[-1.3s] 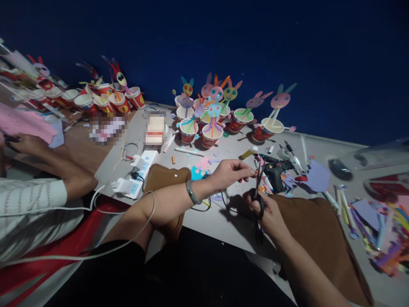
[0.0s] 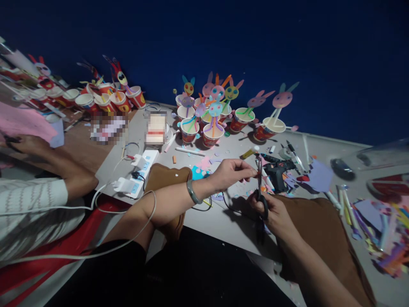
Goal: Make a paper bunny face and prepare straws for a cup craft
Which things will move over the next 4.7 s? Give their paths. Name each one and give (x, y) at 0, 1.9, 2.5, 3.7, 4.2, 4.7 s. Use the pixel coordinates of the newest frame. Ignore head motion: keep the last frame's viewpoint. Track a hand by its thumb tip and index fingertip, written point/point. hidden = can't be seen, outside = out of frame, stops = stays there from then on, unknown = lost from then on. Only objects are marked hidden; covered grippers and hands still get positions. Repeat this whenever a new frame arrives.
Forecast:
large black scissors: (259, 188) (289, 174) (280, 168) (287, 184) hidden hidden
small orange paper piece: (257, 174) (261, 178) (259, 179) (255, 169) (259, 175) (265, 185)
left hand: (261, 171)/(252, 174) (267, 177)/(257, 177) (263, 180)/(255, 180) (261, 169)/(250, 171) (264, 176)/(255, 176) (267, 187)/(259, 182)
right hand: (248, 200)/(255, 207) (258, 185)/(262, 185) (257, 179)/(261, 183) (276, 190)/(282, 196) unknown

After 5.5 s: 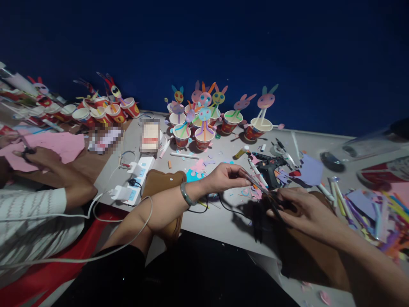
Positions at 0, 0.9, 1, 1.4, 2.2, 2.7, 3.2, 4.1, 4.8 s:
large black scissors: (268, 195) (269, 195) (269, 195) (287, 189) (310, 202) (306, 201) stops
small orange paper piece: (253, 184) (254, 185) (254, 185) (251, 178) (243, 168) (246, 171) (245, 173) (242, 174) (241, 177)
left hand: (255, 185)/(251, 182) (256, 184)/(251, 181) (256, 184)/(250, 181) (254, 178)/(247, 178) (244, 166)/(239, 169) (248, 168)/(242, 171) (248, 169)/(242, 173) (244, 171)/(241, 172) (241, 174)/(238, 177)
right hand: (264, 211)/(284, 212) (268, 210)/(289, 212) (270, 210)/(289, 212) (284, 198)/(300, 204) (306, 205)/(320, 203) (246, 170)/(246, 170) (243, 169)/(246, 174) (241, 172)/(245, 176) (239, 175)/(242, 180)

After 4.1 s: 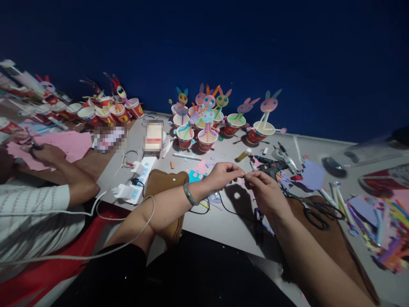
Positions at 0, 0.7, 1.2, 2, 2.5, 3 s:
left hand: (247, 173)/(243, 175) (243, 177)/(241, 179) (241, 176)/(238, 178) (230, 169)/(228, 171) stops
right hand: (244, 174)/(248, 179) (241, 177)/(244, 182) (238, 175)/(243, 181) (239, 197)/(240, 201) (238, 205)/(238, 209) (247, 164)/(252, 154)

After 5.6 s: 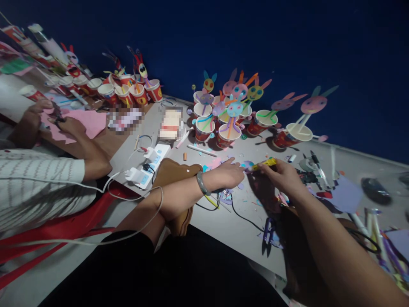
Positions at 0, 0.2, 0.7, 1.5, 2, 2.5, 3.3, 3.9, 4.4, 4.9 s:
yellow glue bottle: hidden (279, 163) (263, 168) (266, 168) (268, 167) (270, 170) (274, 174) (258, 166) (288, 157) (272, 154)

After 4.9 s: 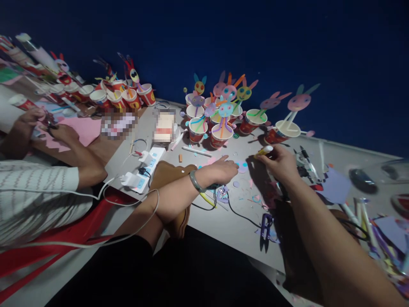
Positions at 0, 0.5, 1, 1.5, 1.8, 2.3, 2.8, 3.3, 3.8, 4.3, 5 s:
purple paper bunny face with blue eyes: (242, 166) (247, 163) (249, 168) (245, 169) (246, 165) (252, 167) (242, 168) (247, 170) (243, 171) (242, 171) (242, 167)
left hand: (227, 174)/(231, 180) (240, 171)/(240, 174) (245, 170)/(243, 173) (242, 166)/(240, 168) (240, 160)/(239, 161) (246, 157)/(244, 160) (244, 162)/(240, 163) (248, 167)/(243, 169) (246, 167)/(241, 170) (246, 167)/(243, 167) (230, 170)/(233, 175)
right hand: (255, 154)/(262, 153) (262, 157)/(271, 145) (250, 171)/(252, 166) (246, 167)/(250, 173) (248, 164)/(252, 167) (254, 177)/(248, 175) (250, 174)/(246, 173) (249, 169)/(250, 172) (242, 169)/(248, 174) (245, 169)/(249, 174) (243, 172)/(250, 175)

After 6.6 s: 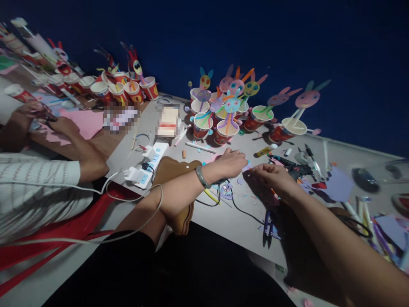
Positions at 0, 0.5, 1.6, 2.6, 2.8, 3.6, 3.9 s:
left hand: (237, 165)/(241, 169) (245, 169)/(245, 171) (248, 169)/(248, 171) (234, 165)/(238, 169) (234, 164)/(237, 169) (245, 171)/(245, 170) (247, 170)/(246, 171)
right hand: (248, 169)/(253, 174) (247, 174)/(252, 177) (253, 166)/(256, 169) (244, 170)/(242, 170) (244, 169)/(241, 169) (249, 170)/(252, 174) (248, 171)/(252, 173)

